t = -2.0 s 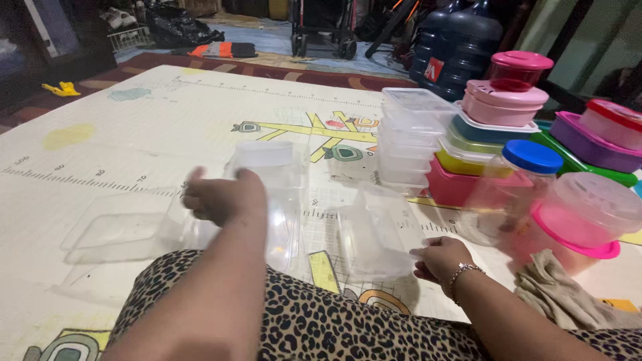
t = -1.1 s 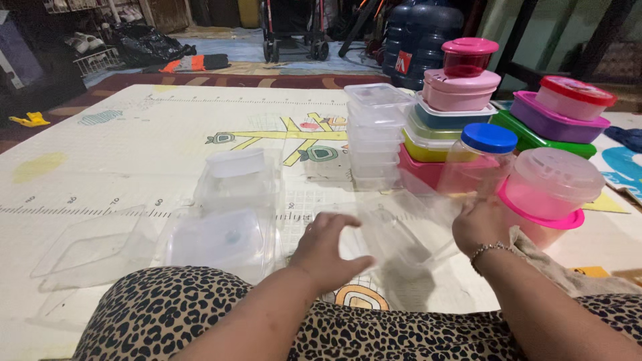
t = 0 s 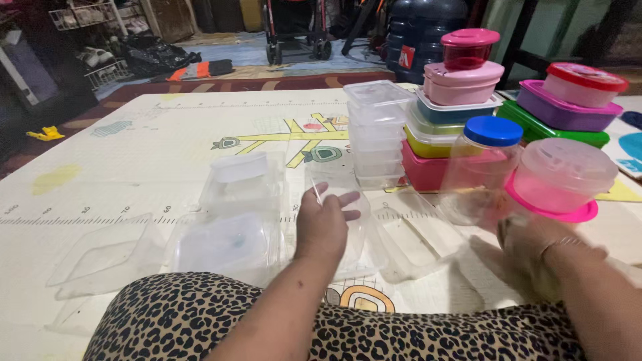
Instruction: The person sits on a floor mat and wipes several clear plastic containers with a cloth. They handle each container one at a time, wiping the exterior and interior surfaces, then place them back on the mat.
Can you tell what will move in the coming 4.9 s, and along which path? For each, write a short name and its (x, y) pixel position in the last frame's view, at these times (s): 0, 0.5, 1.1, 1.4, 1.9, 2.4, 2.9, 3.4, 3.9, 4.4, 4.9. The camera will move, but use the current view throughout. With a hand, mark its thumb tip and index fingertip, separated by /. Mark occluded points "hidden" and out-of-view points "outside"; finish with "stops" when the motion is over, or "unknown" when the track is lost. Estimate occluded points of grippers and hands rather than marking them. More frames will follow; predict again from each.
beige cloth: (532, 256) (491, 147) (402, 249) (382, 239) (407, 230) (421, 255) (404, 231) (378, 242) (408, 258) (417, 250) (405, 253)
clear rectangular plastic container: (339, 216) (366, 184) (366, 192) (365, 188) (376, 175) (392, 193) (370, 192) (351, 189) (386, 184) (379, 192) (370, 188)
left hand: (331, 198)/(329, 183) (347, 137)/(361, 150) (361, 155)/(364, 161) (353, 145)/(368, 151) (346, 128)/(374, 138) (343, 143)/(364, 160) (351, 129)/(354, 168) (342, 118)/(349, 149) (328, 120)/(356, 145) (376, 135)/(360, 167) (364, 111)/(363, 145)
right hand: (529, 188)/(530, 207) (480, 111)/(469, 82) (395, 153)/(389, 134) (384, 143)/(379, 141) (424, 123)/(405, 122) (430, 165)/(405, 175) (376, 126)/(374, 138) (362, 133)/(360, 140) (424, 131)/(403, 142) (379, 133)/(384, 142) (384, 124)/(392, 137)

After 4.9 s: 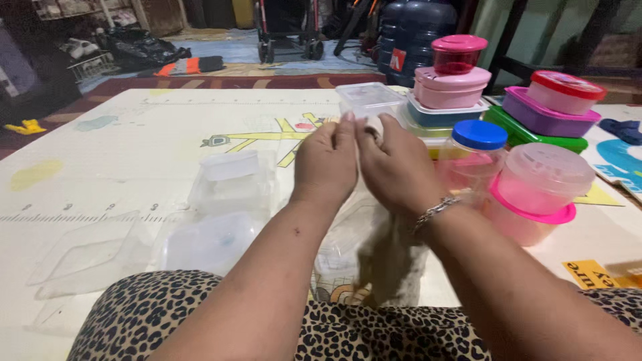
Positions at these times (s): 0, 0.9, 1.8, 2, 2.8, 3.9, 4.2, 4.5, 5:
beige cloth: (393, 246) (417, 241) (411, 220) (427, 194) (393, 192) (349, 207) (365, 230) (339, 225) (356, 213)
clear rectangular plastic container: (359, 191) (376, 177) (338, 164) (329, 163) (373, 157) (338, 147) (355, 155) (354, 160) (370, 134)
left hand: (355, 116)/(353, 148) (364, 108)/(357, 147) (320, 135)/(313, 156) (299, 135)/(300, 156) (345, 124)/(374, 139) (318, 110)/(359, 133) (335, 117)/(344, 145) (326, 120)/(330, 155) (336, 102)/(363, 134)
right hand: (374, 128)/(381, 141) (397, 126)/(390, 146) (438, 108)/(412, 130) (447, 95)/(439, 131) (386, 122)/(360, 131) (331, 212)/(317, 197) (329, 191)/(320, 183) (341, 237)/(324, 192) (342, 179)/(332, 145)

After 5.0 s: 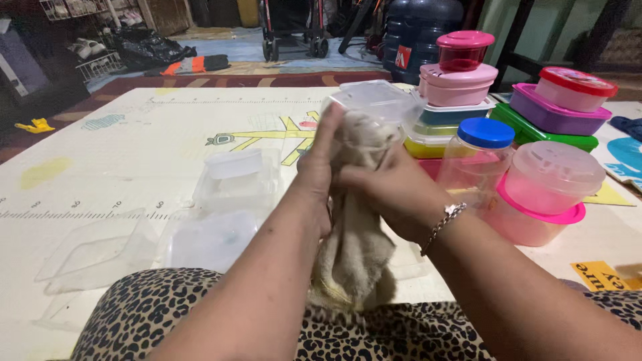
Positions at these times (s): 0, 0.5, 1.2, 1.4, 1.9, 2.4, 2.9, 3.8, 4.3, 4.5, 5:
beige cloth: (356, 216) (373, 253) (355, 245) (378, 219) (371, 204) (372, 235) (363, 213) (382, 226) (395, 182) (392, 210) (360, 212)
clear rectangular plastic container: (369, 135) (374, 128) (394, 125) (368, 119) (382, 120) (363, 121) (386, 109) (381, 123) (400, 124) (385, 137) (365, 139)
left hand: (333, 104)/(363, 136) (334, 93)/(351, 140) (329, 113)/(349, 129) (315, 113)/(343, 121) (341, 104)/(333, 115) (312, 106)/(332, 120) (320, 114)/(360, 125) (329, 124)/(365, 147) (352, 113)/(366, 120) (352, 129)/(351, 136) (330, 127)/(336, 138)
right hand: (341, 181)/(331, 147) (367, 217)/(357, 197) (349, 214)/(343, 171) (361, 212)/(342, 200) (381, 136)/(365, 141) (364, 156)/(346, 165) (332, 154)/(324, 157) (346, 168)/(332, 163) (380, 122)/(389, 106) (363, 126)/(365, 119) (332, 165)/(324, 154)

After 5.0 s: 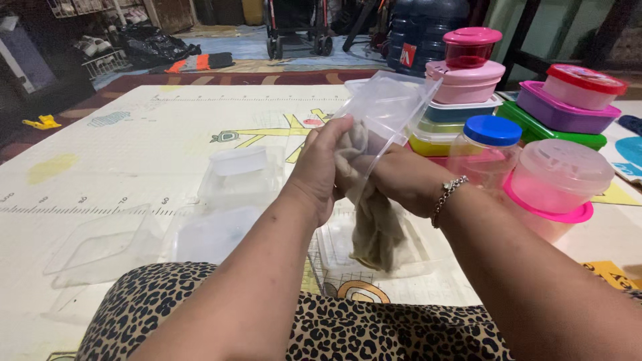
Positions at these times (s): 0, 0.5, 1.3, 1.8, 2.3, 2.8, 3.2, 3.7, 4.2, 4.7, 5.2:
beige cloth: (371, 206) (415, 251) (358, 290) (415, 283) (424, 290) (454, 292) (451, 292) (432, 292) (495, 225) (462, 228) (466, 237)
clear rectangular plastic container: (381, 130) (332, 138) (291, 197) (334, 231) (340, 247) (346, 252) stops
clear rectangular plastic lid: (216, 238) (216, 238) (216, 238) (216, 238) (216, 238) (223, 234) (233, 235) (226, 209) (316, 184) (418, 162) (428, 154)
small clear plastic container: (343, 241) (343, 241) (309, 219) (322, 205) stops
left hand: (343, 119)/(348, 130) (289, 126)/(302, 145) (254, 209)/(282, 218) (297, 231)/(319, 260) (288, 226)/(280, 235) (266, 248)/(256, 245) (276, 242)/(259, 248) (253, 193)/(242, 200) (319, 150)/(325, 157) (399, 124)/(415, 133) (404, 117)/(417, 122)
right hand: (344, 157)/(335, 146) (391, 195)/(389, 207) (351, 296)/(339, 240) (395, 256)/(394, 210) (398, 258)/(398, 250) (396, 266)/(401, 234) (394, 272)/(403, 231) (399, 261)/(411, 242) (487, 145)/(480, 151) (423, 130)/(422, 135) (448, 124)/(442, 128)

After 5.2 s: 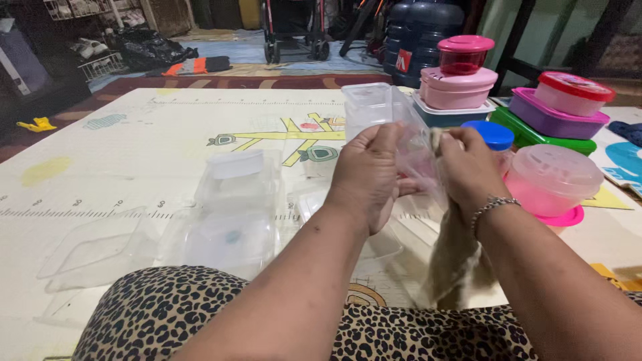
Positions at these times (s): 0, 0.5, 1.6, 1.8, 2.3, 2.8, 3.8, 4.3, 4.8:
beige cloth: (456, 241) (482, 234) (387, 232) (406, 232) (361, 208) (471, 243) (513, 271) stops
clear rectangular plastic container: (369, 251) (369, 251) (369, 251) (369, 251) (369, 251) (369, 251) (347, 248) (342, 251) (351, 258)
clear rectangular plastic lid: (416, 160) (425, 183) (350, 170) (394, 192) (320, 157) (336, 169) (353, 240) (343, 246) (351, 253)
left hand: (397, 124)/(409, 129) (384, 174)/(357, 157) (329, 115)/(382, 137) (375, 127)/(418, 141) (287, 120)/(335, 126) (351, 120)/(358, 133) (377, 279)/(359, 222) (313, 230)/(304, 241) (325, 242)/(313, 225)
right hand: (440, 131)/(434, 135) (482, 149)/(484, 157) (372, 170)/(359, 163) (391, 146)/(382, 141) (352, 193)/(353, 167) (467, 183)/(465, 154) (387, 242)/(394, 241) (393, 240)/(398, 235) (397, 256)/(394, 222)

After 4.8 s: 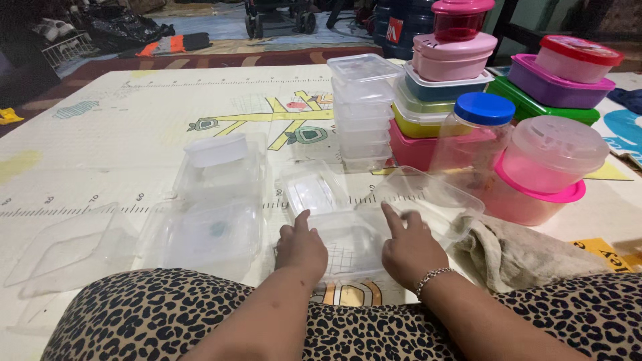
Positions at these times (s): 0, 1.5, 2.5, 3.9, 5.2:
clear rectangular plastic container: (343, 251) (348, 226) (368, 236) (282, 174) (285, 135)
clear rectangular plastic lid: (343, 243) (348, 221) (370, 232) (286, 169) (292, 129)
left hand: (315, 231)/(302, 213) (291, 183)/(308, 200) (327, 192)/(338, 207) (254, 188)/(270, 204) (301, 216)/(294, 227)
right hand: (393, 242)/(388, 206) (388, 191)/(376, 207) (412, 161)/(384, 182) (341, 190)/(341, 198) (325, 140)/(319, 147)

